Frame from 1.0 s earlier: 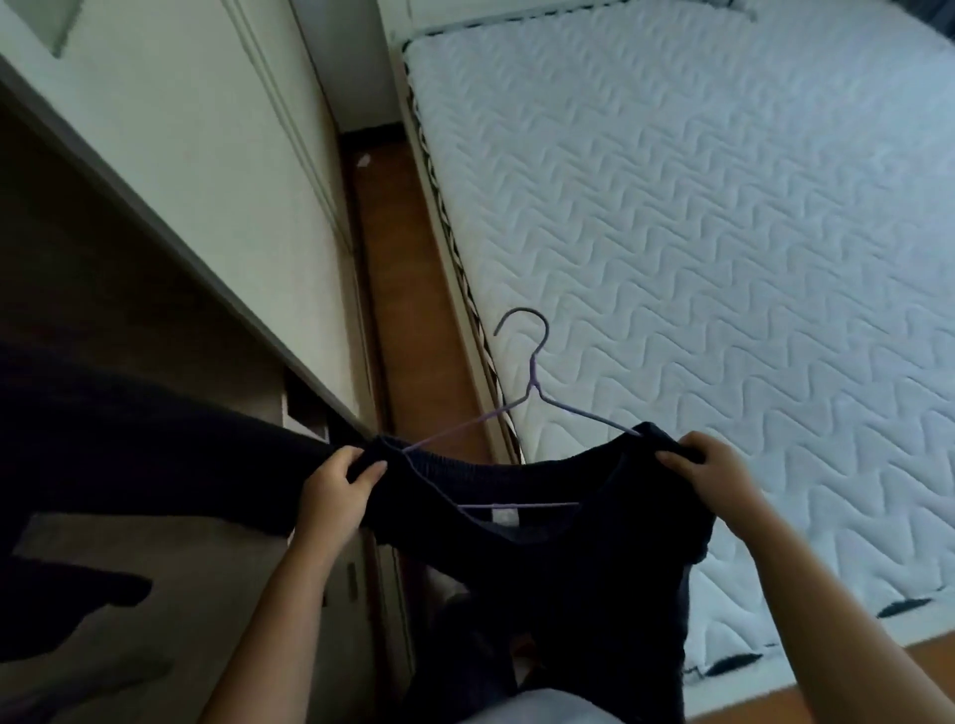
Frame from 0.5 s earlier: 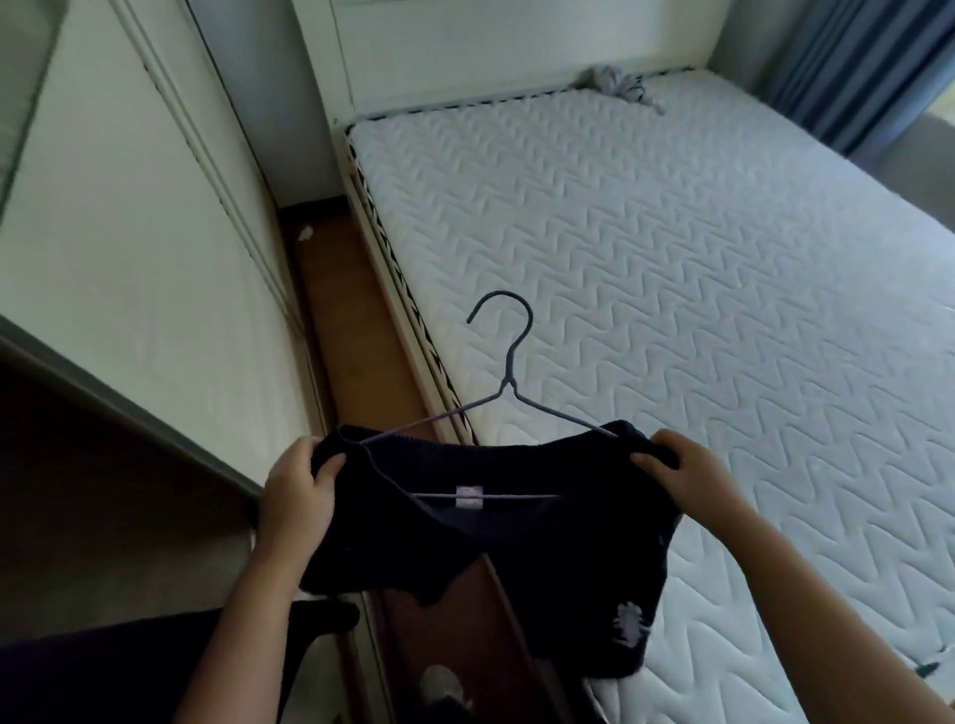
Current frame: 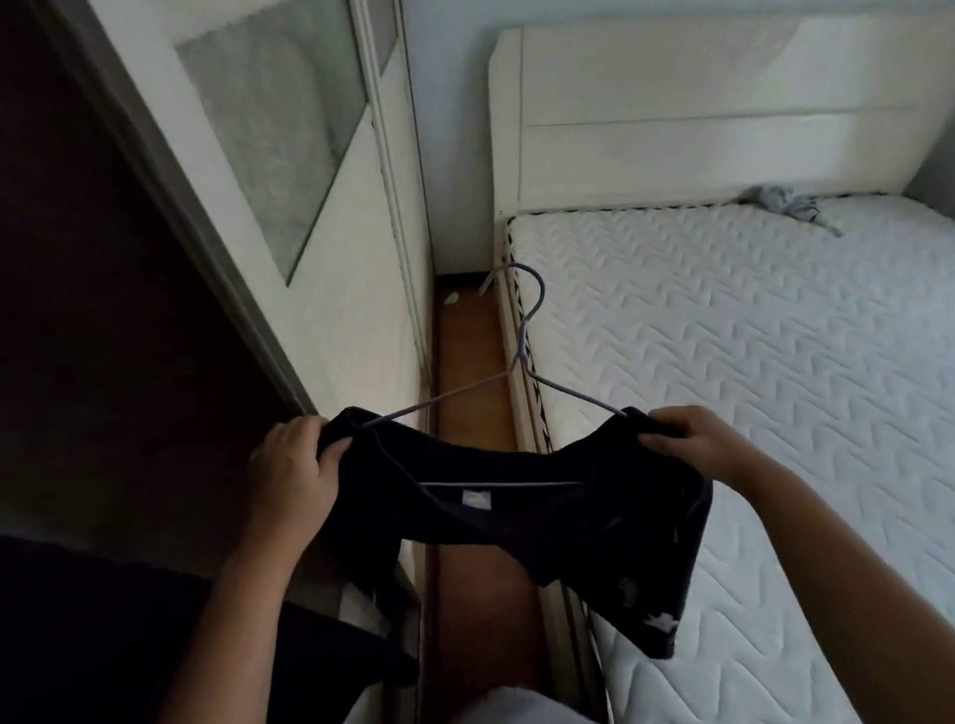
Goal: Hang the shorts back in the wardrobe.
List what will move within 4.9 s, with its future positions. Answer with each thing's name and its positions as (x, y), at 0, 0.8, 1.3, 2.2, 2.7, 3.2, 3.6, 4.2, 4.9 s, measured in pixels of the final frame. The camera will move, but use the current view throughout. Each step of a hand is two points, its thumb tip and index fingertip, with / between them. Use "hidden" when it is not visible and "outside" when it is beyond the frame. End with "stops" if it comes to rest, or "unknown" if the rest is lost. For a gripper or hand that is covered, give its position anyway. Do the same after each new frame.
dark shorts on a purple hanger: (545, 515) (246, 442) hidden hidden hidden outside outside outside hidden
left hand: (340, 437)/(329, 438) outside unknown
right hand: (635, 438)/(643, 451) (472, 262)/(432, 261) outside unknown

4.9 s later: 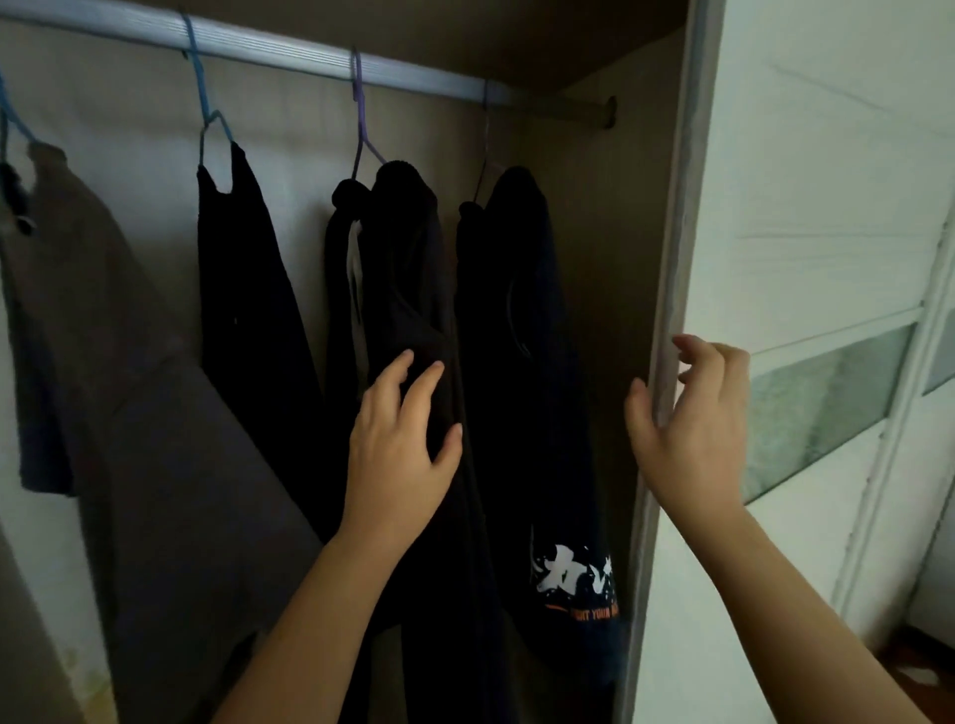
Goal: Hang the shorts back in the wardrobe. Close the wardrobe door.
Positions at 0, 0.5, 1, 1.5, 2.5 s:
white sliding wardrobe door: (806, 373) (814, 447) (726, 509) (411, 626) hidden
left hand: (457, 426)/(439, 363) (398, 523)/(397, 492) (235, 651)/(245, 602) outside unknown
right hand: (636, 379)/(672, 339) (639, 434)/(721, 369) (525, 484)/(616, 402) (202, 630)/(343, 473) outside

